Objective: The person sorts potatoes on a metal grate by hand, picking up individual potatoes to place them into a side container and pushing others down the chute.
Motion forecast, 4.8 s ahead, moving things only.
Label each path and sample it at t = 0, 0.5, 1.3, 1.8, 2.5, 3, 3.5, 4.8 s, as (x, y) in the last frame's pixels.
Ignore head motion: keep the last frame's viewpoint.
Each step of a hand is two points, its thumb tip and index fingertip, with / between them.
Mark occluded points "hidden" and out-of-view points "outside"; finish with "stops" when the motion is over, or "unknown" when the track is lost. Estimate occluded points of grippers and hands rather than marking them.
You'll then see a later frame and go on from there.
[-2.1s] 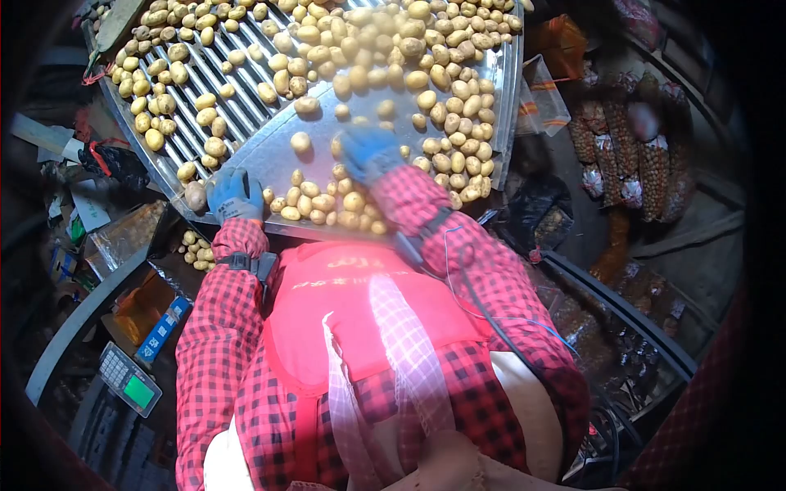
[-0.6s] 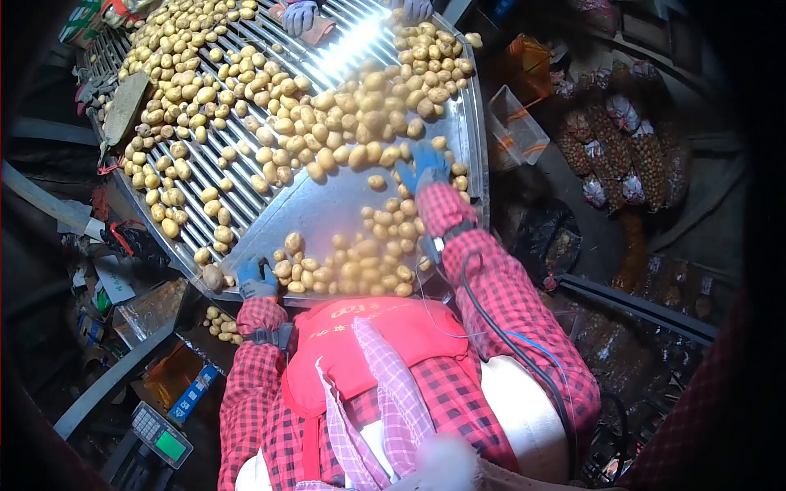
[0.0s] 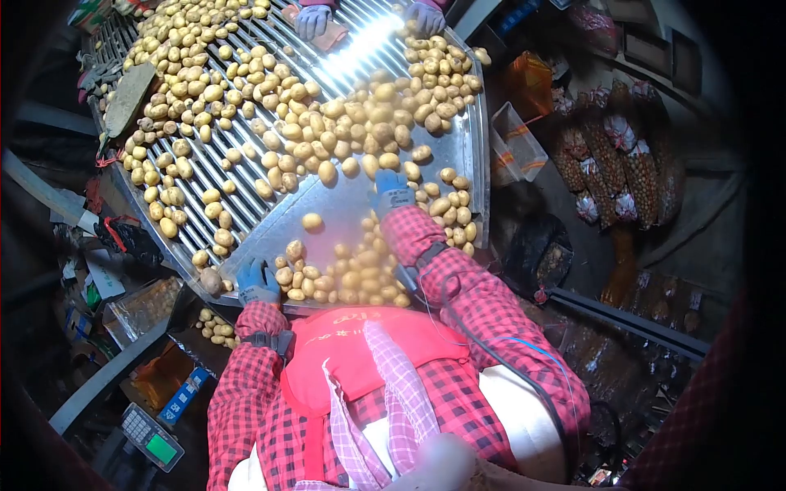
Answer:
handful of yellow-brown potatoes: hidden hidden hidden hidden hidden (401, 237) (227, 357) hidden
left hand: (266, 270)/(262, 260) (266, 270)/(261, 259) (269, 264)/(261, 252) (269, 270)/(260, 261) (268, 271)/(261, 260) (257, 267)/(253, 257) (223, 368)/(226, 362) (357, 251)/(344, 214)
right hand: (369, 188)/(378, 177) (370, 142)/(377, 121) (432, 118)/(438, 111) (422, 147)/(425, 139) (410, 165)/(410, 152) (387, 217)/(383, 207) (235, 351)/(221, 321) (407, 279)/(410, 283)

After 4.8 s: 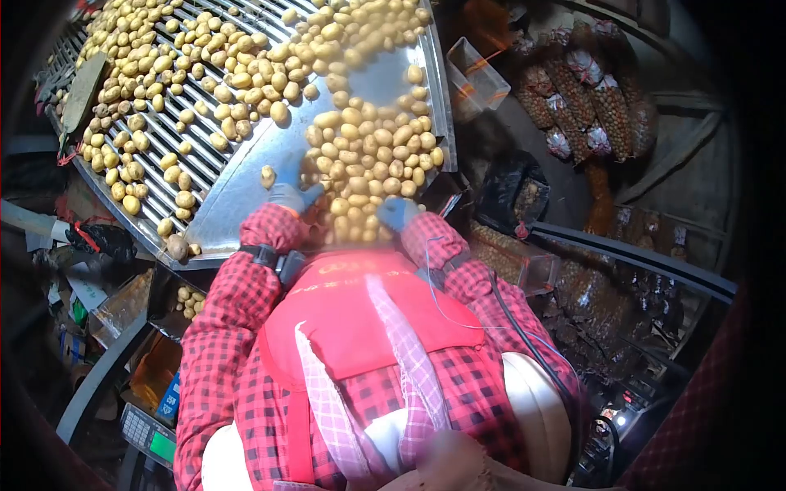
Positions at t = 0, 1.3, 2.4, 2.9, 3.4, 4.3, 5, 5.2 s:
left hand: (320, 187)/(301, 150) (238, 217)/(221, 205) (240, 99)/(224, 84) (289, 122)/(297, 107) (275, 55)/(272, 51) (251, 18)/outside (268, 88)/(266, 75) (231, 119)/(252, 115)
right hand: (378, 211)/(381, 215) (331, 120)/(335, 102) (392, 120)/(390, 105) (397, 111)/(397, 113) (400, 117)/(399, 120) (396, 120)/(397, 120) (400, 117)/(399, 112) (392, 111)/(388, 102)

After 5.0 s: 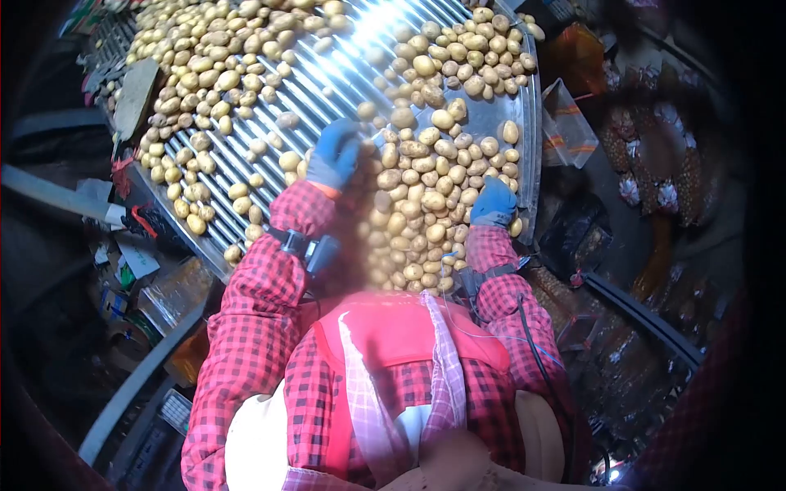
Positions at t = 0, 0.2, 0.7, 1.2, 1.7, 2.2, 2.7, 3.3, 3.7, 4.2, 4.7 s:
handful of yellow potatoes: hidden (320, 209) (324, 279) (318, 303) (332, 316) (261, 346) hidden hidden hidden hidden hidden
oval yellow potato: hidden hidden hidden hidden hidden hidden (328, 301) (266, 332) (242, 343) hidden hidden
left hand: (352, 143)/(350, 125) (310, 185)/(334, 179) (301, 266)/(321, 256) (296, 285)/(324, 281) (321, 304)/(338, 283) (246, 343)/(252, 328) (304, 283)/(322, 276) (271, 286)/(289, 272) (224, 336)/(233, 329) (248, 247)/(230, 239) (374, 160)/(373, 143)
right hand: (486, 184)/(487, 177) (481, 181)/(479, 169) (360, 221)/(352, 198) (381, 244)/(377, 236) (349, 272)/(340, 246) (414, 152)/(411, 138) (358, 265)/(353, 243) (331, 274)/(322, 248) (369, 239)/(363, 218) (430, 216)/(429, 203) (454, 159)/(464, 143)

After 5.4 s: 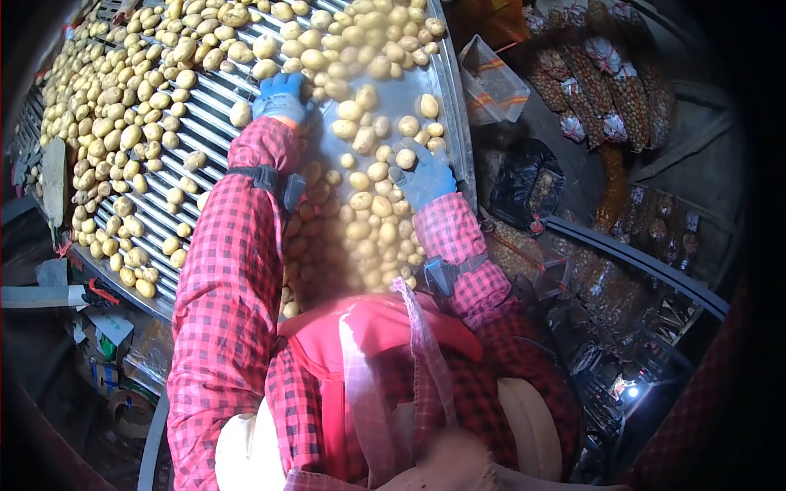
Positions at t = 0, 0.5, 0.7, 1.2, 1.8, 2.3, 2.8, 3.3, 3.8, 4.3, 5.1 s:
handful of small yellow potatoes: hidden hidden (294, 146) (282, 235) (266, 231) (285, 242) (271, 200) (262, 142) (258, 131) (262, 144) (244, 254)
round pale potato: (405, 158) (394, 176) (402, 177) (357, 158) (310, 187) (323, 149) hidden hidden hidden hidden hidden
left hand: (315, 102)/(302, 76) (318, 140)/(326, 129) (300, 157)/(296, 139) (246, 209)/(281, 194) (231, 227)/(246, 203) (256, 213)/(276, 202) (251, 174)/(276, 164) (243, 112)/(264, 117) (233, 101)/(256, 113) (240, 116)/(269, 117) (212, 241)/(237, 221)
right hand: (432, 145)/(409, 138) (403, 166)/(388, 160) (418, 159)/(392, 153) (355, 164)/(343, 144) (304, 174)/(292, 168) (326, 144)/(312, 135) (364, 143)/(384, 115) (387, 151)/(403, 124) (388, 152)/(404, 124) (388, 151)/(404, 124) (387, 154)/(402, 131)

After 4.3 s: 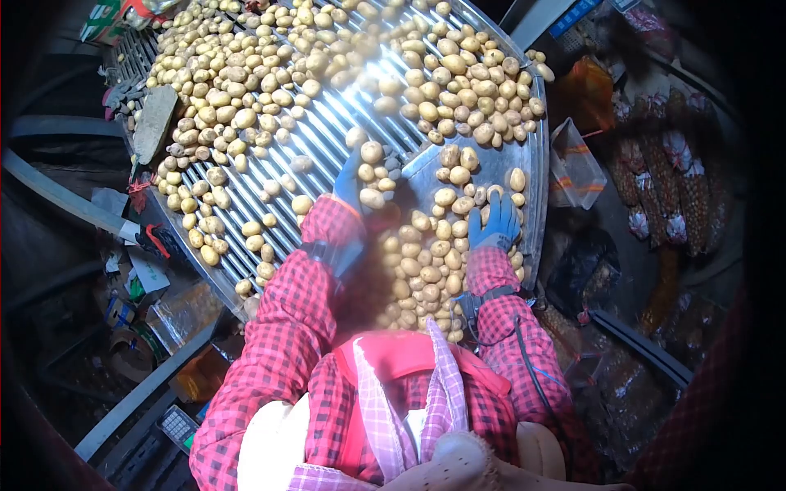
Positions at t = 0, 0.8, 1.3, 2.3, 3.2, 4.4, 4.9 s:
handful of small yellow potatoes: (373, 174) (326, 261) (333, 282) hidden hidden hidden hidden
left hand: (361, 143)/(385, 152) (303, 240)/(331, 231) (302, 269)/(319, 257) (304, 298)/(303, 294) (303, 297)/(302, 299) stops
right hand: (474, 212)/(493, 192) (473, 215)/(490, 198) (396, 299)/(393, 271) (342, 310)/(324, 296) (440, 288)/(450, 265) (400, 278)/(411, 250) (377, 175)/(390, 162)

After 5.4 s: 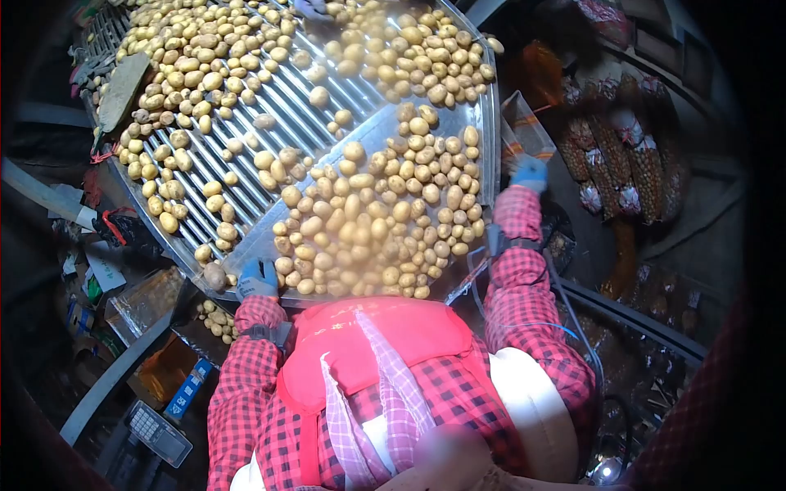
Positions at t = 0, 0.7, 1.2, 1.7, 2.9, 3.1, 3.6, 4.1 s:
pair of yellow potatoes: hidden hidden hidden hidden (341, 141) (287, 223) (297, 257) (326, 262)
left hand: (266, 259)/(263, 266) (267, 259)/(265, 263) (266, 258)/(263, 263) (266, 259)/(264, 263) (266, 228)/(279, 224) (260, 209)/(279, 191) (286, 241)/(296, 229) (306, 233)/(325, 225)
right hand: (521, 159)/(521, 159) (389, 132)/(399, 120) (412, 80)/(425, 60) (453, 54)/(466, 45) (325, 163)/(328, 134) (299, 174)/(288, 138) (336, 77)/(350, 58) (332, 180)/(337, 158)

